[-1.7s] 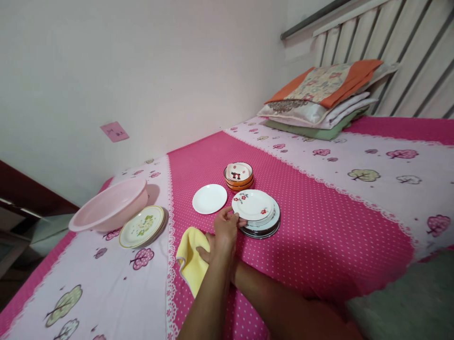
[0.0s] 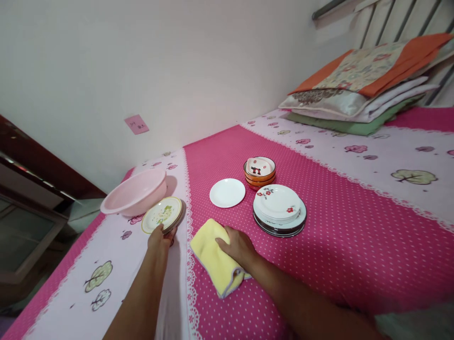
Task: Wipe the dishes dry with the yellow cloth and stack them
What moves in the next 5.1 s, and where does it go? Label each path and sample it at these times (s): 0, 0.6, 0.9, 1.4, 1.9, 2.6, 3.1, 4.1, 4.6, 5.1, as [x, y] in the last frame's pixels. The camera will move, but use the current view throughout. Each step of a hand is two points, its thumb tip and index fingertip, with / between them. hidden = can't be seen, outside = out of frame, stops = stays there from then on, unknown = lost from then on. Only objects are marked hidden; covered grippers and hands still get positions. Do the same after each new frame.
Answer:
yellow cloth: [216, 257] [217, 258] [217, 258] [217, 259] [216, 259] [217, 257] [217, 257] [223, 266] [219, 256] [227, 251]
yellow-rimmed plate with green leaf pattern: [162, 213] [155, 255] [153, 265] [154, 265] [154, 266] [152, 268] [148, 266] [185, 211] [154, 232] [162, 233]
yellow-rimmed plate with green leaf pattern: [163, 216] [158, 258] [156, 268] stops
stack of yellow-rimmed plates: [165, 218] [160, 260] [159, 269] stops
left hand: [158, 219]/[160, 221] [156, 275]/[151, 268] [153, 286]/[152, 286] [139, 280]/[137, 286] [138, 283]/[131, 289] [135, 285]/[130, 290] [129, 276]/[116, 278] [176, 224]/[180, 214] [151, 246]/[150, 234] [158, 245]/[162, 234]
right hand: [218, 239]/[222, 235] [218, 239]/[222, 237] [218, 240]/[221, 236] [218, 240]/[220, 237] [217, 239]/[219, 236] [218, 238]/[219, 234] [218, 238]/[218, 233] [217, 237]/[218, 231] [222, 229]/[223, 216] [219, 260]/[214, 251]

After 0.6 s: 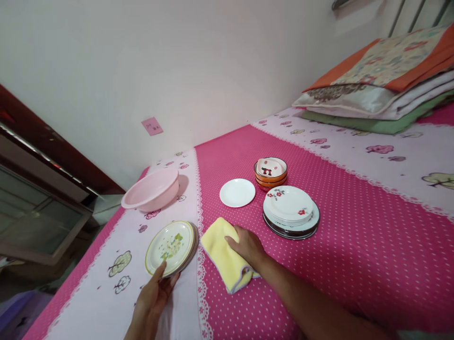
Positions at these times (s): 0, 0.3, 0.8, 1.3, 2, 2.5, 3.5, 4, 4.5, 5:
yellow cloth: [226, 254] [226, 254] [226, 256] [225, 256] [226, 254] [226, 254] [232, 262] [229, 252] [236, 249] [235, 243]
yellow-rimmed plate with green leaf pattern: [170, 247] [168, 256] [168, 257] [168, 257] [166, 259] [163, 257] [197, 208] [169, 226] [175, 227] [182, 227]
yellow-rimmed plate with green leaf pattern: [172, 250] [170, 259] stops
stack of yellow-rimmed plates: [174, 252] [173, 260] stops
left hand: [170, 266]/[166, 258] [167, 275]/[166, 275] [155, 268]/[153, 274] [154, 271]/[148, 276] [151, 273]/[147, 276] [147, 264]/[136, 265] [189, 220]/[192, 211] [166, 238]/[165, 228] [172, 238]/[175, 228] [178, 236]/[182, 227]
right hand: [228, 237]/[231, 234] [228, 237]/[230, 234] [228, 237]/[229, 234] [227, 236]/[229, 234] [228, 235]/[228, 232] [227, 236]/[228, 231] [227, 234]/[227, 229] [232, 226]/[233, 214] [229, 257]/[224, 248] [240, 210]/[241, 206]

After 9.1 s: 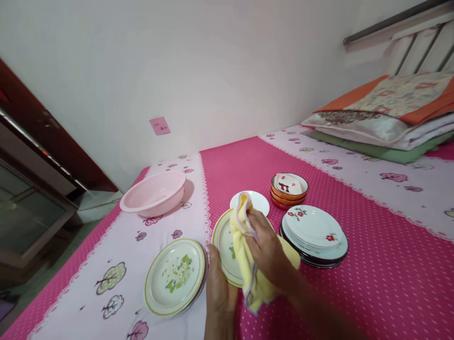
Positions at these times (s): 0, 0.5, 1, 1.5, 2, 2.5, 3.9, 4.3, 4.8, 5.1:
yellow cloth: [254, 260] [250, 280] [279, 251] [253, 262] [257, 270] [259, 277] [256, 264] [243, 259] [244, 253] [251, 266]
yellow-rimmed plate with green leaf pattern: [240, 246] [232, 239] [218, 243] [252, 270] [243, 272] [234, 273] [232, 267] [217, 249] [220, 244] [225, 268]
left hand: [214, 241]/[226, 228] [206, 245]/[217, 247] [199, 246]/[200, 235] [237, 252]/[237, 246] [228, 258]/[234, 252] [220, 254]/[226, 247] [215, 249]/[218, 244] [192, 243]/[195, 243] [194, 240]/[197, 242] [212, 248]/[211, 246]
right hand: [249, 233]/[238, 216] [230, 277]/[228, 287] [279, 216]/[273, 212] [251, 247]/[241, 235] [244, 245]/[256, 243] [244, 252]/[243, 243] [249, 243]/[238, 235] [241, 230]/[233, 226] [241, 228]/[233, 224] [245, 244]/[235, 237]

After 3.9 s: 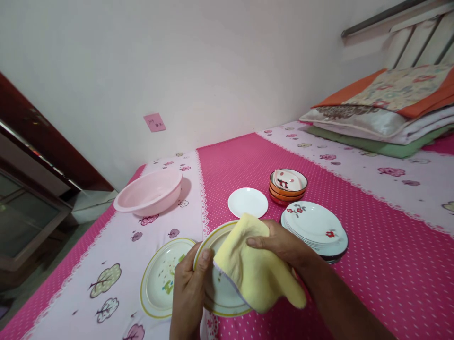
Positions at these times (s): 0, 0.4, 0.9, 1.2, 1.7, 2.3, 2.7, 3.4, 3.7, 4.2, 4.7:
yellow cloth: [255, 264] [242, 259] [242, 253] [250, 266] [229, 257] [242, 258] [225, 260] [239, 251] [221, 259] hidden hidden
yellow-rimmed plate with green leaf pattern: [230, 268] [214, 250] [217, 244] [223, 269] [208, 245] [219, 264] [206, 245] [216, 250] [202, 245] [224, 236] [218, 232]
left hand: [212, 250]/[216, 244] [188, 244]/[191, 243] [190, 241]/[193, 242] [209, 249]/[209, 246] [185, 244]/[187, 241] [203, 244]/[201, 238] [181, 247]/[183, 247] [185, 240]/[194, 236] [169, 253]/[183, 249] [206, 244]/[206, 246] [197, 242]/[198, 247]
right hand: [247, 242]/[236, 234] [239, 229]/[231, 224] [239, 227]/[231, 222] [243, 244]/[233, 236] [231, 234]/[222, 230] [244, 242]/[234, 232] [228, 242]/[215, 241] [240, 233]/[230, 227] [224, 243]/[214, 245] unknown

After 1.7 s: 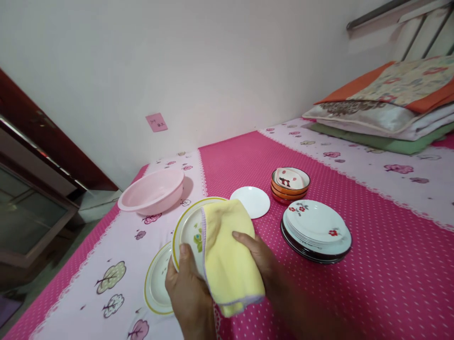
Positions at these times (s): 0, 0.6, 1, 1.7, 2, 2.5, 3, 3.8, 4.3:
yellow cloth: [231, 255] [243, 256] [226, 258] [241, 250] [222, 257] hidden hidden [259, 278] [266, 271]
yellow-rimmed plate with green leaf pattern: [209, 244] [221, 263] [207, 243] [218, 248] [204, 244] [225, 234] [219, 230] [195, 232] [223, 227]
left hand: [187, 243]/[189, 239] [204, 243]/[202, 237] [183, 245]/[185, 246] [187, 238]/[195, 235] [171, 251]/[185, 248] [208, 242]/[208, 244] [198, 241]/[199, 245] [183, 242]/[181, 253] [211, 235]/[206, 245]
right hand: [232, 233]/[223, 229] [245, 240]/[235, 231] [229, 241]/[216, 239] [241, 232]/[231, 226] [225, 242]/[215, 243] unknown

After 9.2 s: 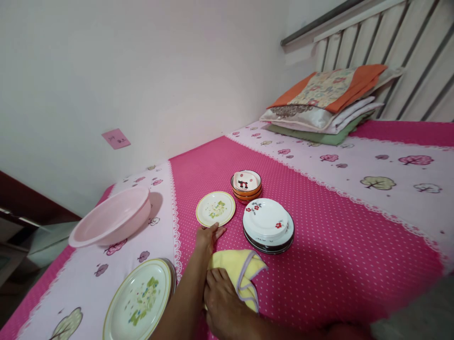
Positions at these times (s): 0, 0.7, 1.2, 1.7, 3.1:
yellow cloth: [236, 274] [231, 278] [230, 284] [228, 286] [220, 290]
left hand: [213, 216]/[214, 217] [187, 266]/[187, 264] [84, 334]/[81, 334] [90, 335]/[86, 335] [100, 315]/[96, 312]
right hand: [203, 309]/[197, 288] [201, 312]/[196, 292] [209, 308]/[201, 302] [201, 321]/[197, 294] [167, 279]/[174, 280]

